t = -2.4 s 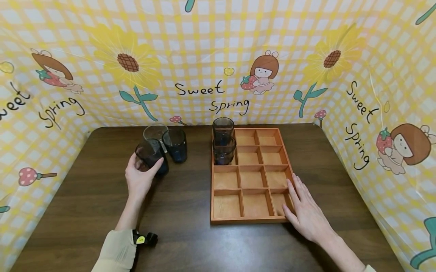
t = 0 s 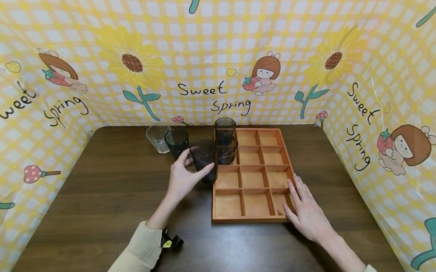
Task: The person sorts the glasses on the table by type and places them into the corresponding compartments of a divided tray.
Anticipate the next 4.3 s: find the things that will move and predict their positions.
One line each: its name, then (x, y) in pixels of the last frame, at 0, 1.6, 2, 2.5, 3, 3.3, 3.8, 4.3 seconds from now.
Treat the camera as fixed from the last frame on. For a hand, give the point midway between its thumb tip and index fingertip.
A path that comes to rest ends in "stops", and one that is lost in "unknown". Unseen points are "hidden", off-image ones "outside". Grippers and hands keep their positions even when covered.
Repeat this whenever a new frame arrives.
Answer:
dark smoky glass tumbler: (204, 160) (226, 167) (227, 168) (227, 170) stops
left hand: (200, 156) (220, 167) (221, 168) (220, 170) (219, 173) (218, 173) (215, 172) (202, 172)

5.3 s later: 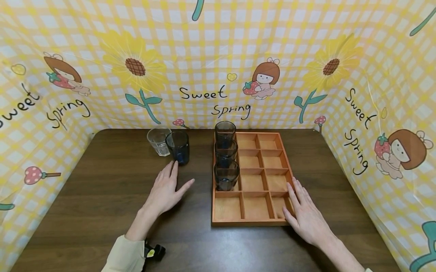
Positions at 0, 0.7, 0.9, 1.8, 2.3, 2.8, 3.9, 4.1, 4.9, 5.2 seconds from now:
dark smoky glass tumbler: (178, 147) (178, 147) (178, 147) (178, 147) (178, 146) (180, 151) (187, 160) (190, 163) (201, 173) (202, 177)
left hand: (178, 169) (167, 156) (167, 154) (172, 150) (172, 149) (173, 149) (184, 158) (185, 162) (196, 174) (197, 177)

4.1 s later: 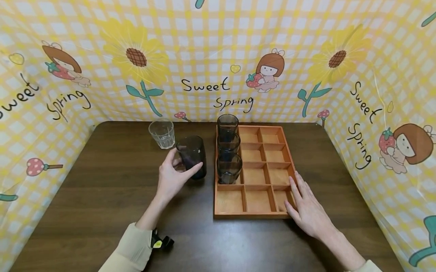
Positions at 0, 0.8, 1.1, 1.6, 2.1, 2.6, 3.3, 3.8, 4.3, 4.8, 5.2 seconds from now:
dark smoky glass tumbler: (192, 157) (204, 167) (204, 171) (208, 175) (213, 183) (222, 186) (229, 191) stops
left hand: (187, 156) (198, 168) (199, 171) (202, 176) (210, 184) (219, 187) (223, 191) (220, 192) (220, 194) (220, 193) (214, 190)

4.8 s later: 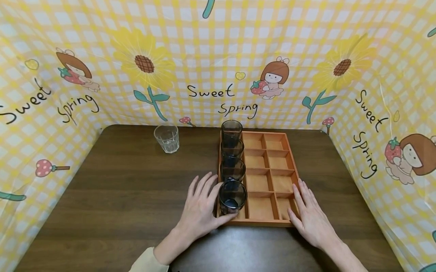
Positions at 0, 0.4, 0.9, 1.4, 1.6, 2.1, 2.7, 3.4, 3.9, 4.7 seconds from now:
clear faceted glass: (167, 139) (167, 139) (167, 139) (167, 139) (167, 139) (167, 139) (167, 139) (167, 138) (175, 139) (199, 128)
left hand: (223, 198) (217, 195) (200, 182) (188, 169) (179, 162) (160, 152) (156, 142) (161, 134) (168, 132) (193, 120)

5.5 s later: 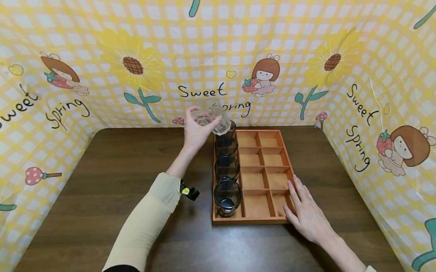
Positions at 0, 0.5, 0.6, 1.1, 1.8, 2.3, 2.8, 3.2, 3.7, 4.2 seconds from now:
clear faceted glass: (215, 120) (231, 114) (235, 115) (250, 123) (250, 130) (250, 134) stops
left hand: (203, 113) (220, 108) (224, 109) (244, 116) (244, 125) (242, 126) (242, 131) stops

